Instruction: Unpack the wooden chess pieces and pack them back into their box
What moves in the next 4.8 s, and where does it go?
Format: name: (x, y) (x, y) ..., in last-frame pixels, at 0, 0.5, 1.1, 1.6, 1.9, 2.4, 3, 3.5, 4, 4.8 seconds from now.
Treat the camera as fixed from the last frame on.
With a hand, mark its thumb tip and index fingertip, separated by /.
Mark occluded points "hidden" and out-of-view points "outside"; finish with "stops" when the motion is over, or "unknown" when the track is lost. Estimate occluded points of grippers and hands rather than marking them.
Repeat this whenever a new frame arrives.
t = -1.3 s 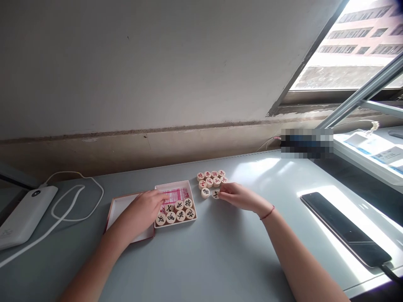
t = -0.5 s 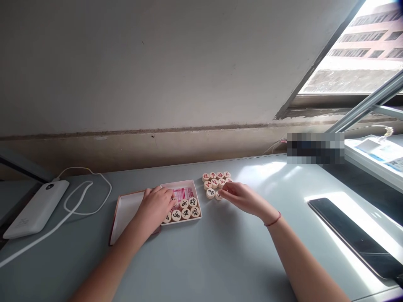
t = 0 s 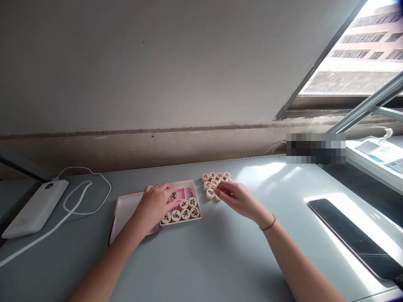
round wooden chess piece, black character: (184, 203) (184, 203) (184, 203) (184, 203) (185, 204) (197, 217) (239, 205) (232, 202) (227, 193) hidden
round wooden chess piece, black character: hidden hidden hidden hidden hidden (192, 217) (184, 205) (185, 208) (202, 222) (226, 190)
left hand: (178, 198)/(180, 197) (193, 210)/(198, 199) (169, 206)/(177, 207) (175, 204)/(181, 203) (183, 202)/(181, 207) (196, 218)/(196, 215) (184, 209)/(188, 201) (186, 210)/(190, 203) (199, 227)/(204, 216) (192, 221)/(201, 217)
right hand: (213, 190)/(225, 200) (215, 192)/(223, 203) (219, 202)/(233, 204) (214, 206)/(223, 209) (189, 223)/(190, 197) (193, 225)/(192, 210) (231, 192)/(233, 197) (233, 202)/(240, 203) (205, 221)/(206, 220) (224, 195)/(233, 198)

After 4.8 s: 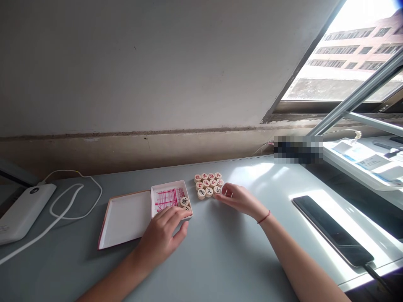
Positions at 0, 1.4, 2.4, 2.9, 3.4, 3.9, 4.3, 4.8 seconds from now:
round wooden chess piece, black 将: (184, 201) (184, 201) (183, 203) (199, 225) (227, 191) (224, 190) stops
left hand: (184, 221)/(193, 217) (182, 199)/(180, 207) (182, 207)/(187, 202) (200, 230)/(204, 220) (193, 224)/(201, 217) (191, 224)/(200, 218) (174, 212)/(182, 209) (163, 227)/(160, 219)
right hand: (216, 195)/(224, 198) (186, 220)/(186, 207) (228, 194)/(227, 194) (200, 223)/(200, 228) (227, 187)/(233, 196) (226, 192)/(228, 197) (225, 194)/(233, 199) (184, 220)/(186, 213)

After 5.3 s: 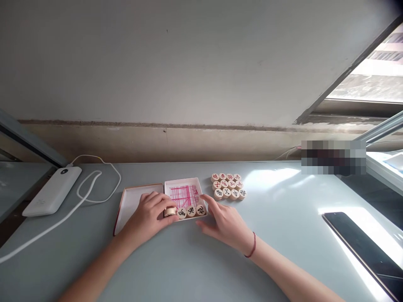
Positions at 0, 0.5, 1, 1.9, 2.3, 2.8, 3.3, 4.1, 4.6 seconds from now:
round wooden chess piece, black 卒: (170, 211) (221, 207) (221, 207) hidden hidden hidden hidden hidden hidden
round wooden chess piece, black 卒: (170, 215) (191, 224) (203, 235) (221, 204) stops
round wooden chess piece, black 马: (182, 213) (182, 213) (182, 213) (182, 213) (182, 213) (181, 214) (193, 220) (233, 205) (228, 203)
left hand: (177, 217)/(176, 210) (199, 226)/(201, 220) (202, 234)/(211, 219) (192, 225)/(198, 211) (185, 217)/(184, 206) (183, 219)/(184, 212) (192, 222)/(197, 215) (182, 216)/(183, 209) (182, 211)/(185, 212)
right hand: (198, 222)/(199, 200) (221, 209)/(228, 220) (212, 229)/(215, 228) (218, 211)/(233, 216) (221, 210)/(234, 220) (215, 220)/(227, 230) (206, 232)/(205, 228) (232, 202)/(244, 215) (224, 210)/(231, 218)

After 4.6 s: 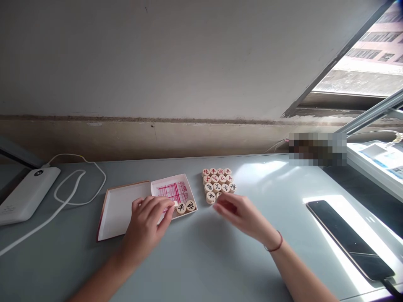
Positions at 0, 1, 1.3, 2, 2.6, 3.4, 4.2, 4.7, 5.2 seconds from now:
round wooden chess piece, black 马: (173, 206) (222, 196) stops
round wooden chess piece, black 车: (181, 208) (181, 208) (181, 208) (184, 210) (198, 233) (229, 200) hidden hidden hidden
round wooden chess piece, black 车: hidden hidden hidden hidden hidden (198, 236) (230, 201) (229, 197) (229, 196)
left hand: (171, 209)/(174, 210) (178, 220)/(185, 214) (176, 217)/(183, 210) (181, 214)/(190, 208) (195, 237)/(201, 232) (196, 242)/(201, 229) (183, 218)/(184, 204) (181, 218)/(184, 211) (187, 221)/(185, 206)
right hand: (214, 206)/(221, 213) (223, 197)/(233, 209) (225, 200)/(226, 205) (219, 205)/(222, 215) (201, 238)/(198, 234) (230, 193)/(238, 203) (231, 200)/(243, 211) (228, 210)/(239, 209) (220, 215)/(238, 219)

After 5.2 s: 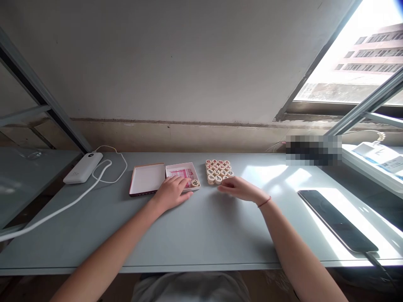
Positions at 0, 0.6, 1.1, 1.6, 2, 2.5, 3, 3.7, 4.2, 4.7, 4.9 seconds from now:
folded paper chessboard with red lines: (181, 174) (181, 174) (181, 174) (181, 174) (181, 174) (181, 174) (181, 174) (181, 174) (181, 174) (186, 178) (187, 182)
red-edged box lid: (147, 180) (147, 180) (147, 180) (147, 180) (147, 180) (147, 180) (147, 180) (147, 180) (152, 169) (148, 159) (148, 159)
round wooden chess piece, black 炮: (195, 183) (193, 186) (196, 188) (197, 187) (196, 186) (200, 187) (234, 178) hidden hidden hidden hidden
round wooden chess piece, black 炮: hidden hidden hidden hidden hidden hidden (200, 188) (234, 172) (233, 178) stops
left hand: (191, 192)/(190, 182) (197, 190)/(195, 186) (198, 190)/(203, 184) (197, 191)/(204, 184) (198, 189)/(203, 182) (201, 191)/(205, 182) (202, 192)/(203, 184) (199, 186)/(199, 172) (175, 187)/(176, 188) (168, 189)/(163, 175) (169, 194)/(168, 179)
right hand: (218, 189)/(231, 192) (206, 191)/(213, 196) (206, 191)/(212, 197) (207, 194)/(212, 198) (202, 194)/(200, 188) (207, 190)/(205, 189) (235, 177)/(241, 186) (233, 168)/(237, 180) (235, 169)/(247, 181) (192, 178)/(190, 178) (188, 175)/(186, 172)

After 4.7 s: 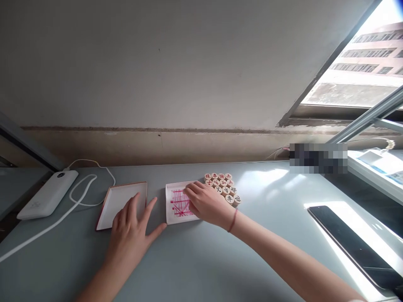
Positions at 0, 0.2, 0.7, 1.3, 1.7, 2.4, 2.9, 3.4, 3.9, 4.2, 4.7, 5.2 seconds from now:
folded paper chessboard with red lines: (183, 203) (183, 204) (183, 204) (227, 213) (231, 223) stops
red-edged box lid: (123, 206) (123, 206) (142, 211) (142, 207) stops
left hand: (160, 219)/(154, 200) (163, 225)/(160, 205) (171, 222)/(169, 228) (169, 222)/(168, 228) (168, 219)/(167, 224) (181, 235)/(175, 242) (184, 251)/(176, 261) (182, 246)/(177, 258) (183, 247)/(176, 259) (183, 247)/(177, 258) (183, 247)/(176, 259) (186, 245)/(177, 258)
right hand: (190, 203)/(187, 201) (185, 196)/(183, 191) (187, 194)/(185, 193) (223, 197)/(224, 202) (234, 212)/(232, 206) (205, 248)/(209, 254) (192, 259)/(201, 265) (195, 254)/(205, 263) (194, 254)/(205, 263) (194, 253)/(205, 262) (194, 254)/(205, 263) (203, 249)/(212, 256)

